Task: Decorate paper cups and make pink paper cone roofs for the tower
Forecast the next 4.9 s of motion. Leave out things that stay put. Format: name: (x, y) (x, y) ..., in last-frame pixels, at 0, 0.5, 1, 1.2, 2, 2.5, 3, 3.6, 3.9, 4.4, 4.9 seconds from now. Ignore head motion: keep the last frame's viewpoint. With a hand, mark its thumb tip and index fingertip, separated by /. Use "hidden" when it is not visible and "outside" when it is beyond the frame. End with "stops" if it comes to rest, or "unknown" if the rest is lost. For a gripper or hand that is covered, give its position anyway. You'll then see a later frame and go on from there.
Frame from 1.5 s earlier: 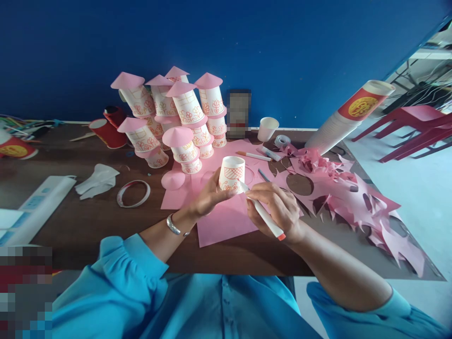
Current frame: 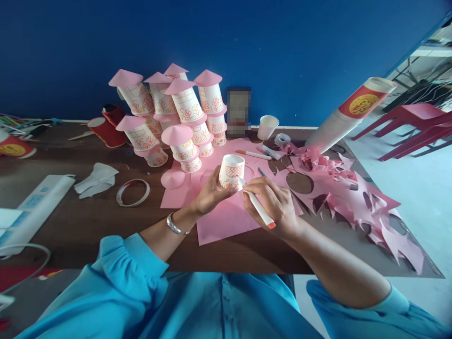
white marker with red end: (258, 207) (262, 211) (257, 209) (255, 209) (255, 208) (257, 211) (252, 209) (253, 209) (254, 209) (260, 209) (265, 191)
right hand: (247, 191)/(243, 192) (248, 194)/(244, 193) (243, 196)/(240, 192) (244, 194)/(239, 193) (245, 193)/(239, 192) (244, 196)/(239, 196) (241, 193)/(236, 195) (241, 196)/(236, 193) (243, 194)/(238, 194) (247, 196)/(243, 190) (253, 184)/(246, 177)

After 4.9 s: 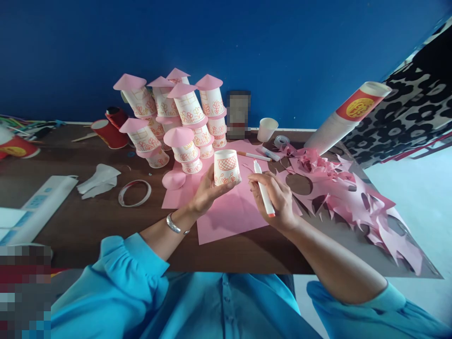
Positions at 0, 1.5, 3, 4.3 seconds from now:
white paper cup with red drawings: (227, 168) (235, 168) (232, 163) (242, 176)
white marker with red end: (264, 191) (258, 192) (265, 180) (257, 180)
left hand: (235, 182)/(231, 171) (230, 184)/(240, 170) (224, 176)/(232, 159) (241, 187)/(238, 167)
right hand: (253, 185)/(246, 177) (249, 185)/(246, 186) (250, 175)/(253, 167) (245, 184)/(246, 169)

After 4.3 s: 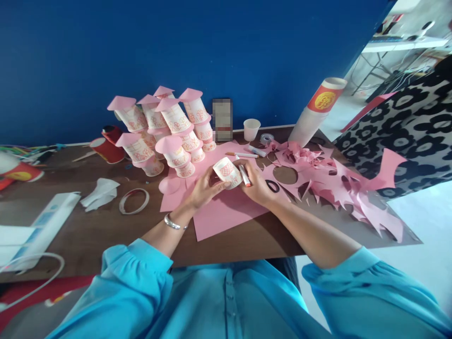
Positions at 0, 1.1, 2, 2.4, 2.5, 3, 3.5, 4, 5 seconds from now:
white marker with red end: (244, 175) (240, 173) (245, 171) (251, 168) (257, 163) (262, 169) (246, 178) (241, 179) (258, 148)
red marker cap: hidden hidden (214, 175) (213, 174) (212, 174) (208, 169) (215, 180) (219, 184) (242, 145)
left hand: (230, 183)/(226, 166) (226, 182)/(217, 158) (211, 179)/(216, 165) (207, 176)/(212, 176) (207, 176)/(211, 176) (207, 172)/(210, 171) (218, 182)/(218, 179) (222, 185)/(221, 185) (210, 172)/(204, 160)
right hand: (235, 180)/(233, 166) (233, 182)/(230, 164) (237, 177)/(238, 160) (244, 171)/(244, 157) (245, 166)/(248, 154) (249, 163)/(245, 160) (229, 178)/(234, 180) (228, 179)/(234, 183) (262, 148)/(263, 149)

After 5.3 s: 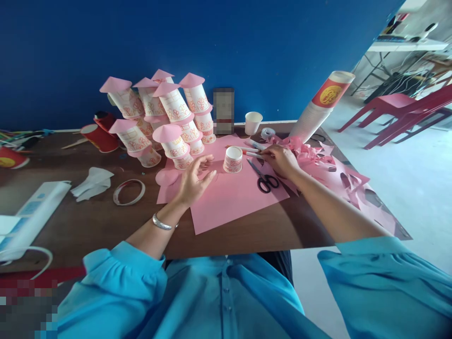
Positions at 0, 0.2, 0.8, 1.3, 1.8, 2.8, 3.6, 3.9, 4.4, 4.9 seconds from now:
white paper cup with red drawings: (233, 160) (233, 160) (233, 159) (219, 166) (223, 176) (215, 172) stops
white and blue glue tube: (256, 145) (256, 145) (256, 145) (256, 145) (258, 145) (220, 170) (213, 166) (214, 172) (246, 148) (232, 160)
left hand: (216, 172)/(213, 159) (216, 173)/(214, 159) (233, 167)/(228, 150) (224, 175)/(219, 158) (223, 189)/(223, 164) (208, 171)/(213, 170) (201, 165)/(207, 167) (211, 175)/(212, 171) (204, 167)/(205, 169) (212, 176)/(210, 166)
right hand: (263, 155)/(259, 154) (259, 155)/(255, 153) (230, 160)/(231, 147) (235, 165)/(231, 155) (263, 147)/(261, 148) (240, 140)/(230, 125) (231, 130)/(227, 125) (216, 176)/(212, 172) (251, 151)/(245, 149) (241, 161)/(234, 160)

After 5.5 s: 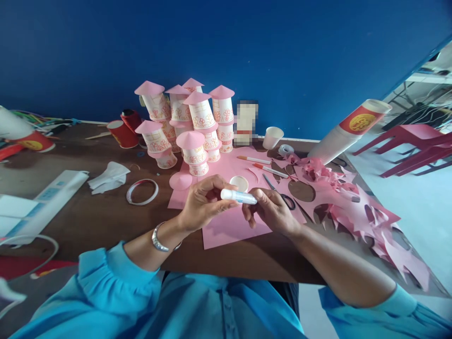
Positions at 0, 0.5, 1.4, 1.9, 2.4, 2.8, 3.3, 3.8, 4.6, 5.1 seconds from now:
white paper cup with red drawings: (239, 186) (239, 186) (239, 186) (238, 189) (239, 198) (244, 204) (245, 205) (244, 203) (236, 190) (239, 191)
white and blue glue tube: (239, 197) (238, 195) (241, 193) (275, 170) (275, 175) (268, 187) (263, 189) (265, 185) (268, 185) (273, 184)
left hand: (240, 201)/(234, 193) (241, 201)/(235, 192) (241, 203)/(237, 184) (242, 200)/(236, 174) (248, 209)/(244, 188) (249, 217)/(246, 194) (248, 216)/(247, 195) (247, 214)/(245, 195) (251, 204)/(238, 186) (242, 204)/(240, 186)
right hand: (255, 191)/(248, 211) (254, 192)/(246, 212) (253, 198)/(245, 192) (278, 168)/(271, 167) (270, 176)/(270, 175) (257, 192)/(261, 187) (252, 194)/(256, 189) (254, 190)/(258, 187) (255, 191)/(260, 188) (261, 189)/(265, 182)

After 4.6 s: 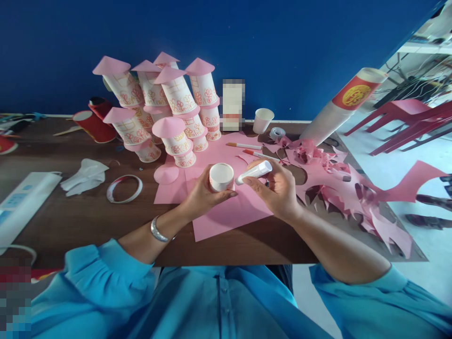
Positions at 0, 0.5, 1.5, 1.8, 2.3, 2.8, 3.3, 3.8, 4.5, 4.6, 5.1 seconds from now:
white paper cup with red drawings: (222, 179) (225, 180) (224, 178) (225, 178) (225, 177) (223, 175) (226, 176) (225, 175) (229, 177) (229, 178) (232, 179)
white and blue glue tube: (255, 171) (260, 170) (260, 174) (255, 180) (257, 175) (250, 183) (249, 187) (247, 186) (242, 195) (247, 191) (241, 195)
left hand: (240, 193)/(226, 175) (231, 193)/(228, 175) (234, 188)/(225, 168) (232, 189)/(225, 168) (232, 189)/(225, 168) (233, 186)/(222, 166) (233, 187)/(220, 168) (232, 186)/(220, 168) (228, 188)/(224, 171) (230, 188)/(225, 172) (228, 190)/(228, 174)
right hand: (241, 178)/(247, 175) (248, 176)/(252, 168) (246, 180)/(249, 173) (242, 184)/(244, 179) (244, 180)/(247, 174) (239, 186)/(241, 181) (237, 190)/(239, 182) (237, 189)/(238, 182) (234, 195)/(233, 188) (235, 193)/(235, 185) (232, 197)/(233, 192)

